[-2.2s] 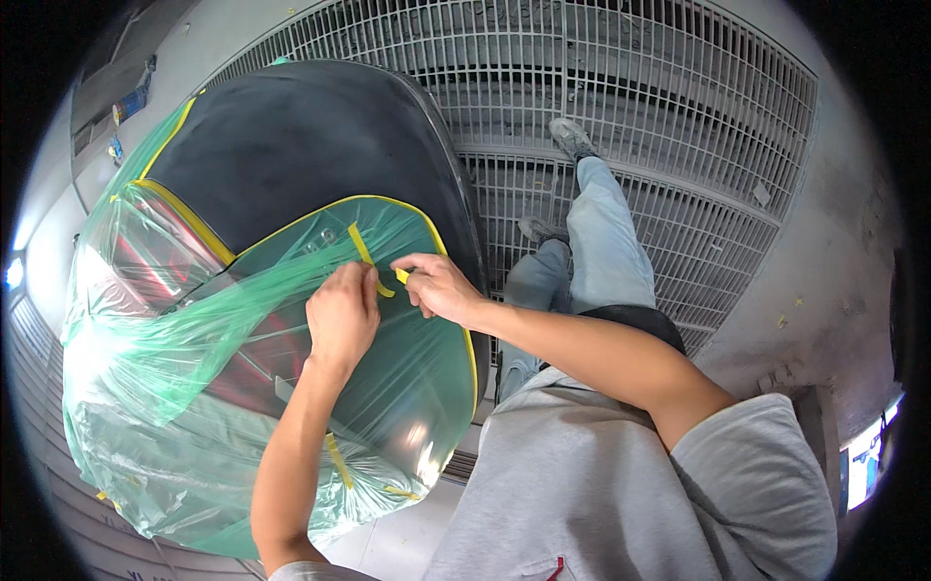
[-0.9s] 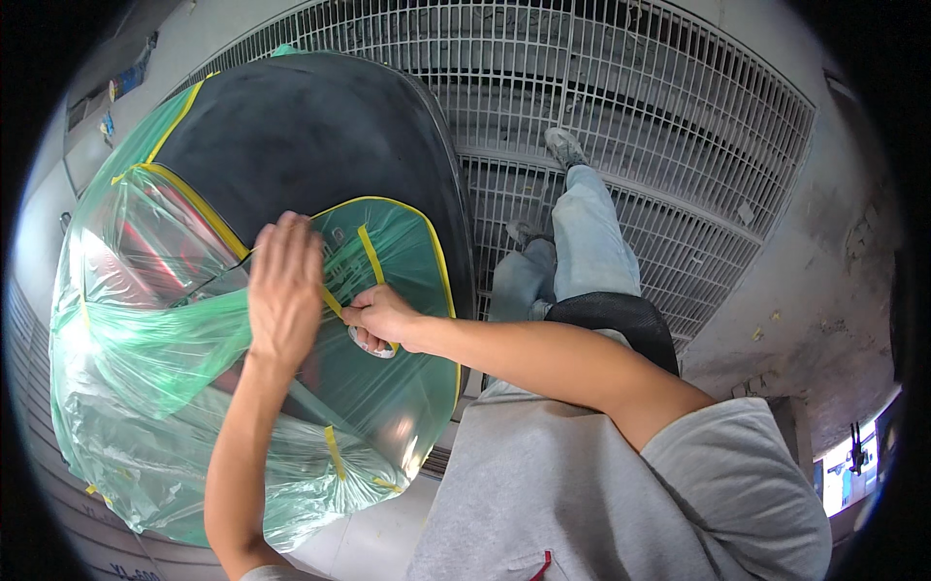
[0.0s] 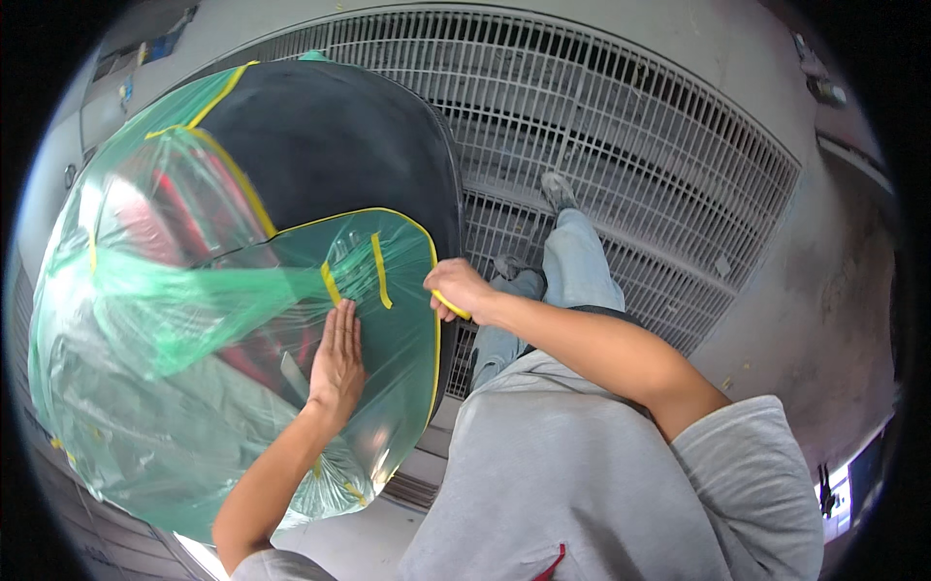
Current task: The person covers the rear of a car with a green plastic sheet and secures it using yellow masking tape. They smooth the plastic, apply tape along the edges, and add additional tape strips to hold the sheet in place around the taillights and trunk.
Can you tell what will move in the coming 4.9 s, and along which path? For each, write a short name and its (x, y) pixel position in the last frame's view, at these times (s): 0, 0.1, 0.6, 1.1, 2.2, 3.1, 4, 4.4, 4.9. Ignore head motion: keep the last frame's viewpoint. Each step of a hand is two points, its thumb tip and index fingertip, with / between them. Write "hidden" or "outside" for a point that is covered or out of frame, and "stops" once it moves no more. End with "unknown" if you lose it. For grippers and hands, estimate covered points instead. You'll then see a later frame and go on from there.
yellow masking tape roll: (451, 304) (457, 288) (400, 255) (336, 269) (289, 142) (327, 61) outside (328, 11) (278, 95)
long yellow tape strip: hidden hidden hidden (304, 314) (264, 231) (257, 271) stops
left hand: (362, 368)/(354, 318) (383, 372)/(369, 328) (340, 305)/(322, 294) (337, 285)/(351, 283) (259, 206)/(287, 271) (384, 73)/(356, 117) (591, 213)/(597, 210) (524, 191)/(526, 191) (605, 149)/(610, 149)
right hand: (425, 282)/(426, 288) (431, 264)/(431, 270) (407, 270)/(373, 234) (350, 271)/(317, 259) (268, 184)/(277, 164) (293, 75)/(307, 79) outside (338, 58)/(314, 60) (275, 131)/(246, 129)

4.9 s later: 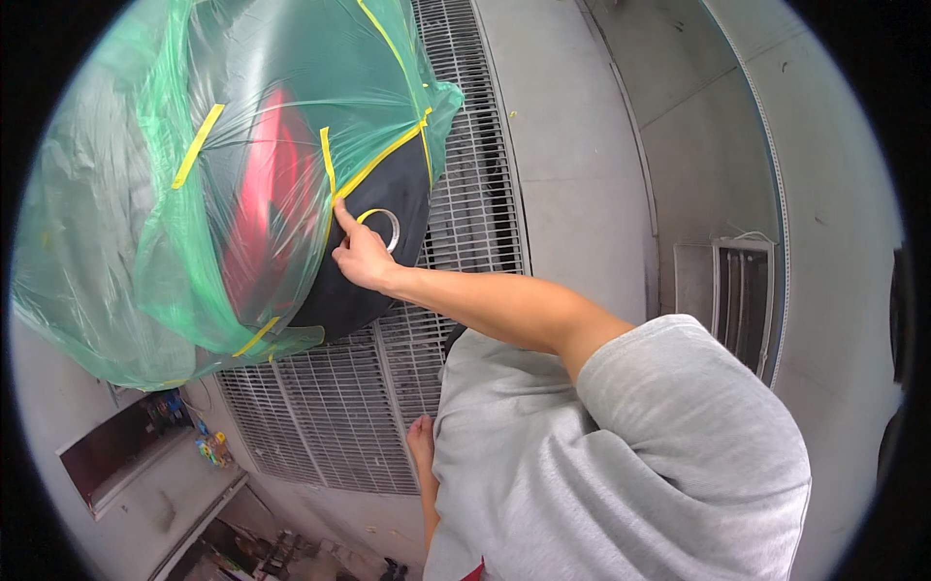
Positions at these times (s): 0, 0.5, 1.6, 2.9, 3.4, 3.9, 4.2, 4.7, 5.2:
yellow masking tape roll: (377, 231) (400, 210) hidden hidden (365, 253) (343, 276) (364, 281) (379, 311) (296, 347)
left hand: (425, 417)/(428, 416) (437, 401)/(435, 401) (435, 394)/(440, 393) (423, 449)/(431, 450) (419, 460)/(426, 466) (413, 458)/(419, 461) (417, 457)/(421, 460) (404, 447)/(411, 450) (366, 470)/(374, 472)
right hand: (344, 253)/(343, 200) (354, 203)/(355, 215) (371, 129)/(389, 148) (356, 195)/(382, 201) (323, 236)/(339, 255) (305, 260)/(316, 281) (324, 268)/(340, 286) (362, 329)/(376, 334) (299, 375)/(309, 367)

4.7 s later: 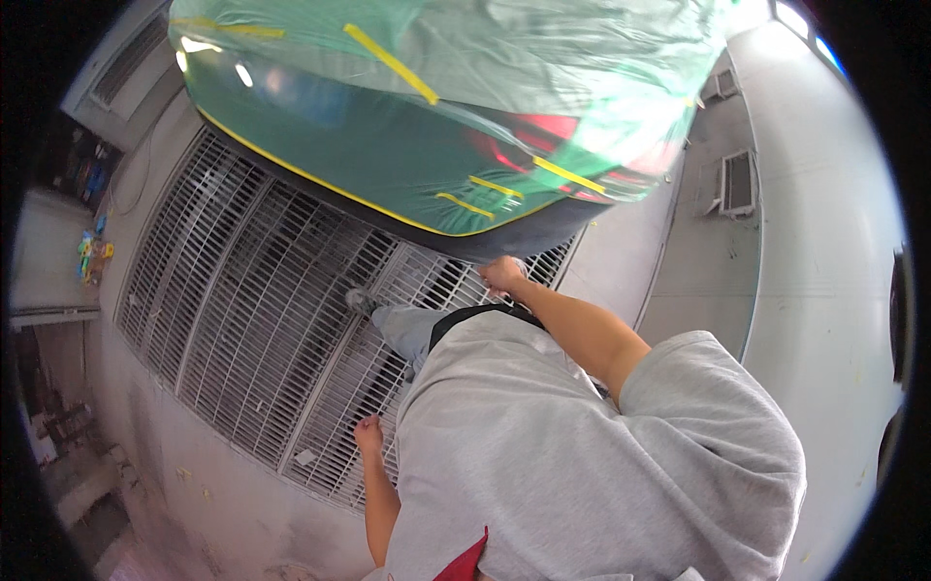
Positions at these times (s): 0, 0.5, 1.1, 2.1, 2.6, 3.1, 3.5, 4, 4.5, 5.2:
yellow masking tape roll: (514, 270) (378, 230) (258, 206) (144, 123) (169, 91) (170, 62) (165, 79) (162, 99) (136, 146) (103, 160)
left hand: (374, 413)/(377, 421) (308, 415)/(312, 423) (255, 377)/(259, 384) unknown
right hand: (480, 271)/(485, 285) (347, 258)/(365, 260) (242, 246)/(257, 239) (127, 148)/(137, 147) (150, 109)/(158, 111) (153, 72)/(158, 76) (152, 81)/(154, 87) (144, 101)/(149, 106) (111, 162)/(121, 157) (90, 185)/(96, 185)

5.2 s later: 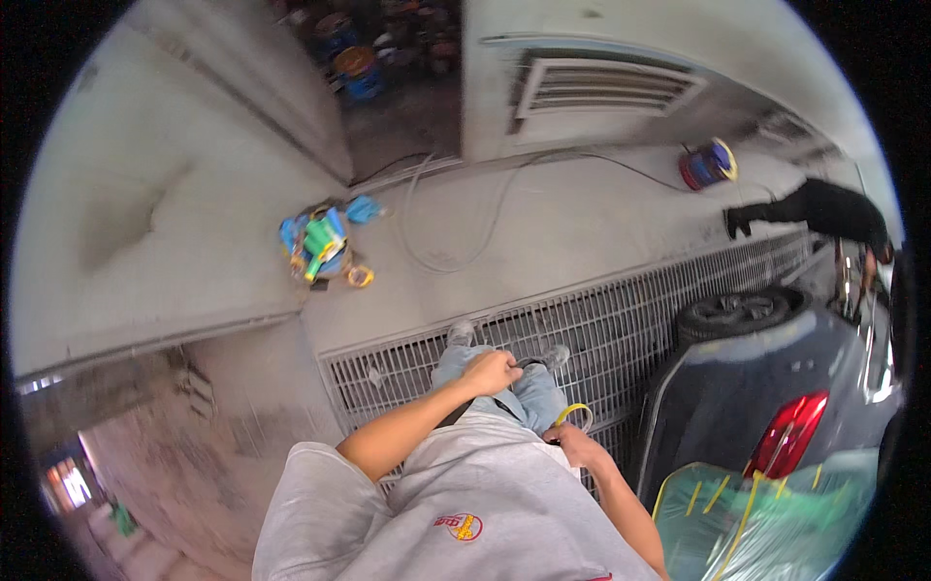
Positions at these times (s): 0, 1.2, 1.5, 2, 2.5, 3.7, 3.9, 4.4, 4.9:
yellow masking tape roll: (573, 420) (462, 387) (456, 382) (446, 373) (633, 463) (785, 437) (789, 440) (784, 481) (787, 481)
green pre-taped masking film roll: hidden (319, 283) (317, 269) (370, 300) (590, 452) (782, 402) (781, 400) (777, 439) (781, 441)
left hand: (517, 377)/(507, 370) (335, 265)/(328, 281) (319, 276)/(317, 292) (367, 305)/(363, 286) (580, 449)/(604, 427) (785, 397)/(781, 395) (792, 385)/(787, 384) (815, 375)/(810, 373) (814, 374)/(810, 371)
right hand: (544, 459)/(541, 445) (430, 400)/(441, 410) (416, 393)/(423, 403) (397, 367)/(407, 363) (587, 457)/(600, 444) (781, 404)/(776, 409) (785, 402)/(778, 413) (783, 442)/(776, 450) (788, 443)/(779, 453)

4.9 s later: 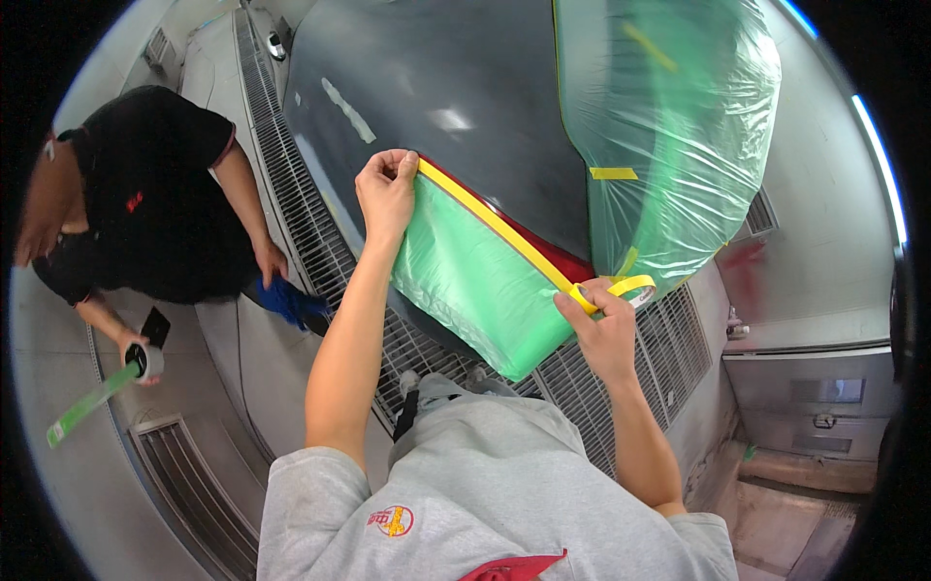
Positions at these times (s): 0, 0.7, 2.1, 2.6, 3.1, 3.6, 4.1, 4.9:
yellow masking tape roll: (631, 290) (628, 286) (664, 295) (672, 287) (685, 281) (699, 276) (705, 277) (709, 313)
green pre-taped masking film roll: (548, 336) (547, 336) (608, 357) (620, 349) (637, 338) (655, 327) (665, 328) (646, 340)
small green plastic sheet with yellow taped edge: (474, 273) (472, 269) (520, 290) (541, 296) (562, 301) (553, 289) (552, 292) (534, 286)
left hand: (412, 153)/(409, 157) (406, 154)/(409, 169) (486, 209)/(447, 176) (520, 230)/(470, 198) (561, 253)/(504, 221) (625, 316)/(613, 274) (646, 330)/(661, 286) (651, 311)/(665, 295)
right hand: (556, 300)/(570, 309) (557, 302)/(572, 311) (616, 304)/(625, 325) (624, 297)/(634, 317) (638, 290)/(652, 309) (651, 284)/(670, 300) (669, 283)/(670, 286) (681, 299)/(677, 299)

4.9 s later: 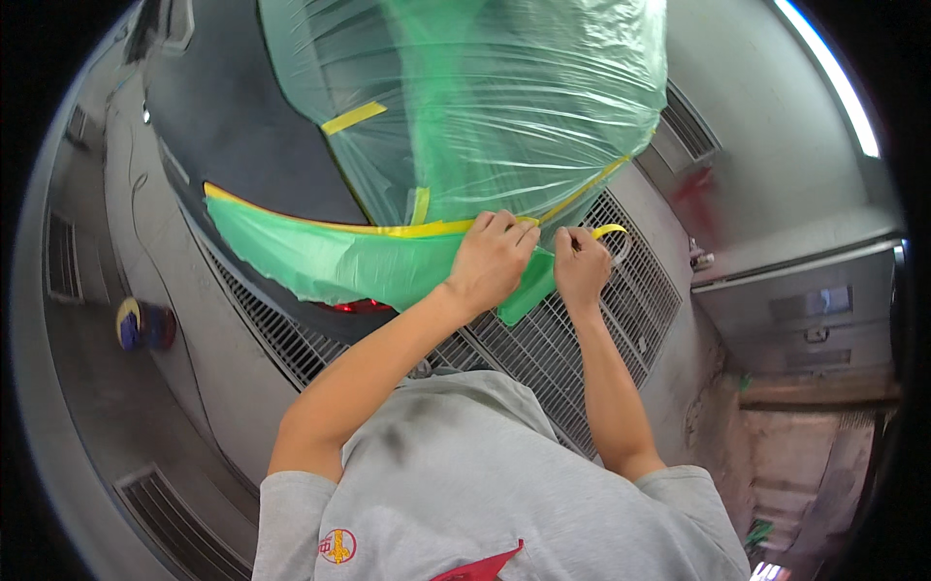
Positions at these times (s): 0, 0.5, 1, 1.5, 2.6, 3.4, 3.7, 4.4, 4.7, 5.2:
yellow masking tape roll: (611, 241) (595, 247) (654, 299) hidden hidden hidden hidden hidden hidden hidden
green pre-taped masking film roll: (532, 292) (517, 288) (554, 326) (570, 373) (535, 439) (541, 409) (544, 382) (470, 361) (527, 368) (504, 339)
small green plastic sheet with yellow taped edge: (371, 264) (353, 264) (356, 269) (361, 262) (362, 278) (364, 276) (349, 277) (347, 282) (359, 284) (363, 251)
left hand: (521, 257)/(534, 233) (527, 260)/(530, 256) (544, 255)/(539, 255) (531, 310)/(531, 305) (310, 297)/(323, 301) (250, 335)/(252, 340) (222, 338)/(225, 340) (186, 335)/(193, 327) (162, 302)/(166, 294) (258, 309)/(290, 302)
right hand: (565, 232)/(564, 235) (557, 246)/(558, 239) (600, 310)/(604, 290) (609, 318)/(612, 302) (502, 395)/(507, 380) (510, 368)/(526, 368) (504, 352)/(513, 320) (472, 304)/(471, 301) (538, 289)/(532, 278) (517, 289)/(521, 274)

